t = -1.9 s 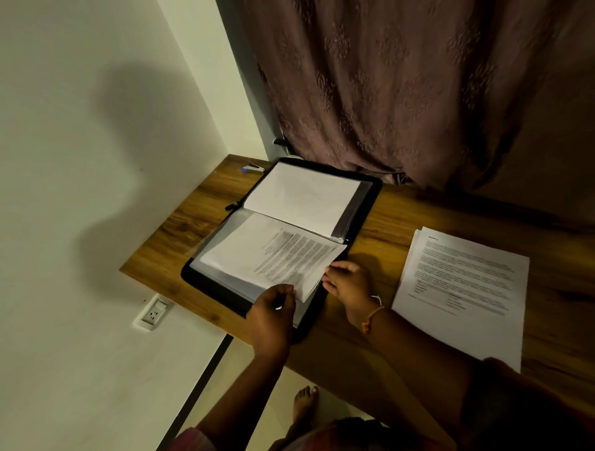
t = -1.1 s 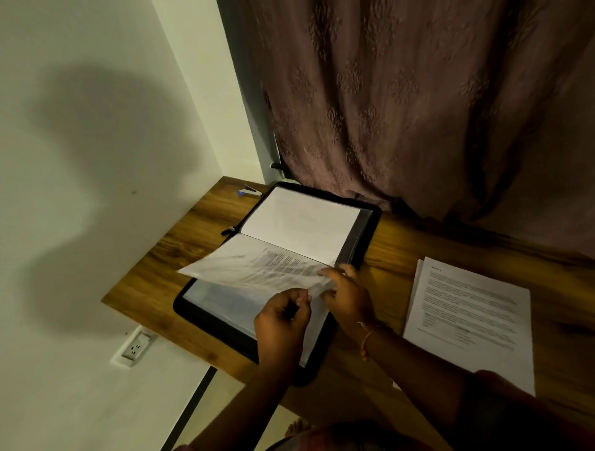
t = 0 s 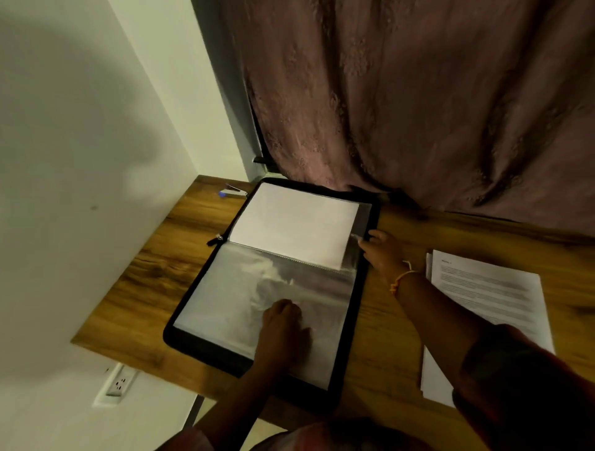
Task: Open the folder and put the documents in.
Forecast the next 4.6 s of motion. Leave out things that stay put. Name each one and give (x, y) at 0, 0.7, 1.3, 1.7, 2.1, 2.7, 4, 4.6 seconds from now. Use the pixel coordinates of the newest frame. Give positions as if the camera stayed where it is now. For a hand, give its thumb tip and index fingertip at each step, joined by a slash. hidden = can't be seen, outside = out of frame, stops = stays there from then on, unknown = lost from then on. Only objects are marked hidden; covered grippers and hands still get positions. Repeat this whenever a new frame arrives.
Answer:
printed white document: (493, 314) (493, 314) (499, 335) (508, 324) (472, 302) (433, 301) (423, 334) (416, 318)
left hand: (309, 331)/(298, 325) (438, 350)/(424, 335) (455, 341)/(453, 337) (456, 325)/(457, 325) (417, 265)/(418, 261) (340, 337)/(331, 340) (313, 317)/(312, 311) (318, 356)/(316, 343)
right hand: (357, 240)/(366, 234) (476, 352)/(482, 335) (482, 352)/(489, 336) (498, 328)/(517, 307) (557, 276)/(555, 265) (507, 306)/(494, 299) (504, 335)/(488, 319) (492, 321)/(480, 309)

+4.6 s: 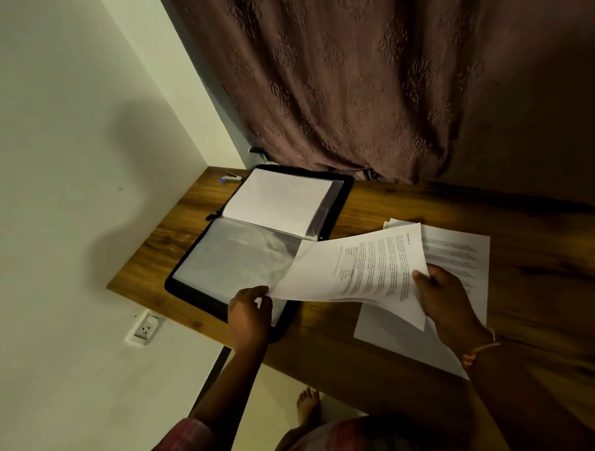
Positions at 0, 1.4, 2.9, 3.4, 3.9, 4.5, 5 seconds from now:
printed white document: (355, 272) (333, 279) (230, 249) (218, 228) (268, 194) (280, 197) (280, 197)
left hand: (265, 296)/(266, 287) (266, 327)/(268, 299) (264, 294)/(266, 283) (263, 253)/(266, 241) (283, 236)/(280, 215) (303, 235)/(294, 221) (388, 299)/(376, 281)
right hand: (416, 272)/(409, 262) (383, 279)/(378, 269) (294, 270)/(286, 265) (292, 237)/(288, 234) (326, 202)/(331, 201) (346, 234)/(357, 223) (422, 311)/(425, 290)

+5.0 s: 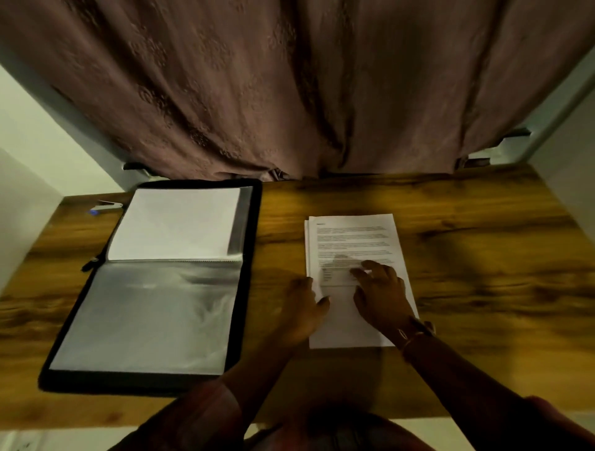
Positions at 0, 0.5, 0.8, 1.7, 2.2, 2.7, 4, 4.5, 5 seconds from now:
printed white document: (356, 277) (358, 277) (365, 273) (272, 284) (305, 278) (315, 280) (288, 291) (295, 281) (287, 286)
left hand: (328, 297)/(312, 282) (325, 285)/(320, 284) (330, 283)/(328, 283) (211, 239)/(208, 224) (226, 323)/(223, 339) (214, 317)/(213, 335) (213, 360)/(210, 344) (230, 369)/(220, 352) (222, 376)/(211, 345)
right hand: (359, 297)/(356, 277) (359, 299)/(357, 280) (357, 300)/(357, 276) (325, 260)/(314, 253) (351, 264)/(345, 256) (366, 269)/(358, 260) (338, 273)/(329, 259) (340, 272)/(335, 258) (332, 278)/(326, 264)

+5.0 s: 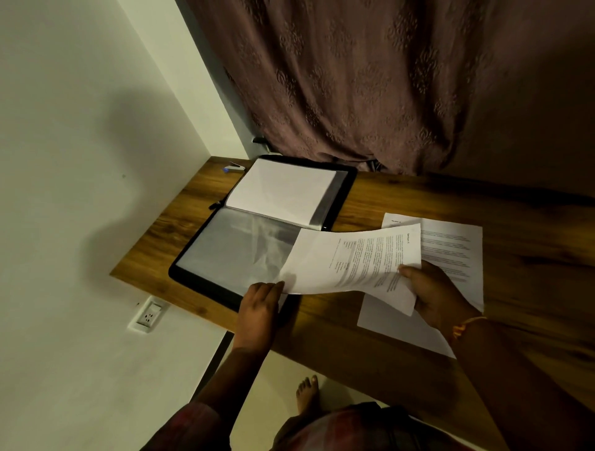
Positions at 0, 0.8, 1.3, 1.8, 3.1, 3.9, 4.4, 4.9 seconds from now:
printed white document: (353, 263) (295, 257) (266, 249) (239, 238) (277, 189) stops
printed white document: (442, 279) (442, 279) (442, 279) (442, 279) (442, 279) (442, 279) (442, 279) (419, 282)
left hand: (279, 315)/(277, 286) (273, 300)/(275, 278) (271, 290)/(271, 274) (274, 277)/(275, 267) (291, 231)/(289, 213) (369, 274)/(365, 258) (387, 284)/(374, 281) (383, 280)/(379, 279)
right hand: (399, 268)/(397, 254) (346, 264)/(340, 259) (318, 256)/(317, 254) (296, 254)/(293, 251) (322, 225)/(335, 207) (406, 277)/(421, 258) (433, 302)/(437, 286) (432, 303)/(438, 289)

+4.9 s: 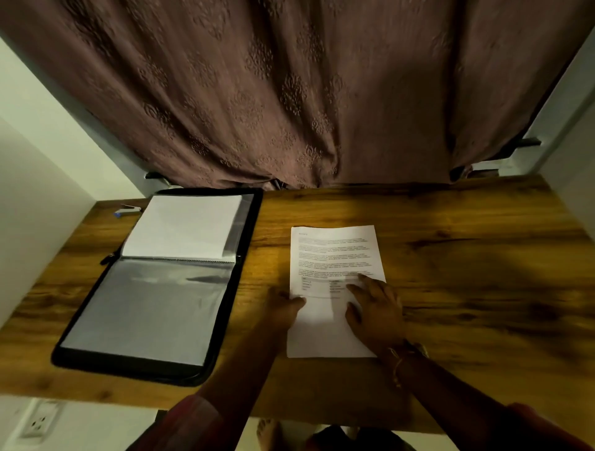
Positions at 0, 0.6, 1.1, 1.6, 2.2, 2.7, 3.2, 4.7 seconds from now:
printed white document: (337, 288) (338, 287) (328, 292) (324, 308) (312, 314) (270, 275) (290, 282) (277, 288)
left hand: (303, 297)/(300, 296) (300, 295)/(296, 298) (294, 296)/(287, 292) (275, 300)/(285, 299) (272, 290)/(282, 279) (195, 229)/(201, 213) (212, 328)/(212, 334) (182, 321)/(188, 311)
right hand: (350, 307)/(353, 290) (350, 299)/(356, 289) (342, 266)/(361, 242) (339, 303)/(352, 280) (332, 259)/(344, 227) (311, 248)/(303, 242) (334, 265)/(337, 261) (324, 268)/(321, 265)

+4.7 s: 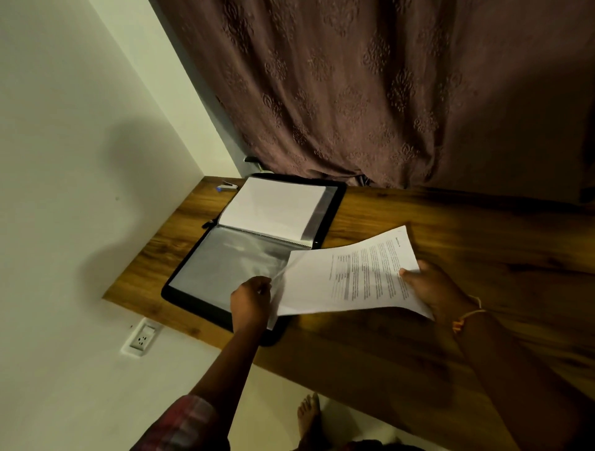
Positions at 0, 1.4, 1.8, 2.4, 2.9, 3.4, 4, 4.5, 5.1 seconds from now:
black zip folder with clear sleeves: (261, 240) (261, 240) (261, 240) (261, 240) (261, 240) (261, 240) (249, 241) (255, 257) (267, 268)
printed white document: (350, 278) (329, 280) (289, 274) (245, 264) (227, 258) (241, 276) stops
left hand: (263, 286)/(268, 280) (277, 321)/(268, 300) (271, 328)/(268, 298) (260, 325)/(262, 296) (269, 327)/(270, 300) (224, 261)/(215, 243) (221, 264)/(211, 252) (241, 297)/(218, 288) (270, 317)/(254, 314)
right hand: (402, 269)/(398, 265) (379, 278)/(376, 276) (341, 271)/(331, 271) (292, 272)/(297, 268) (289, 269)/(280, 268) (281, 284)/(307, 261) (294, 287)/(305, 267) (297, 336)/(308, 310) (310, 310)/(333, 295)

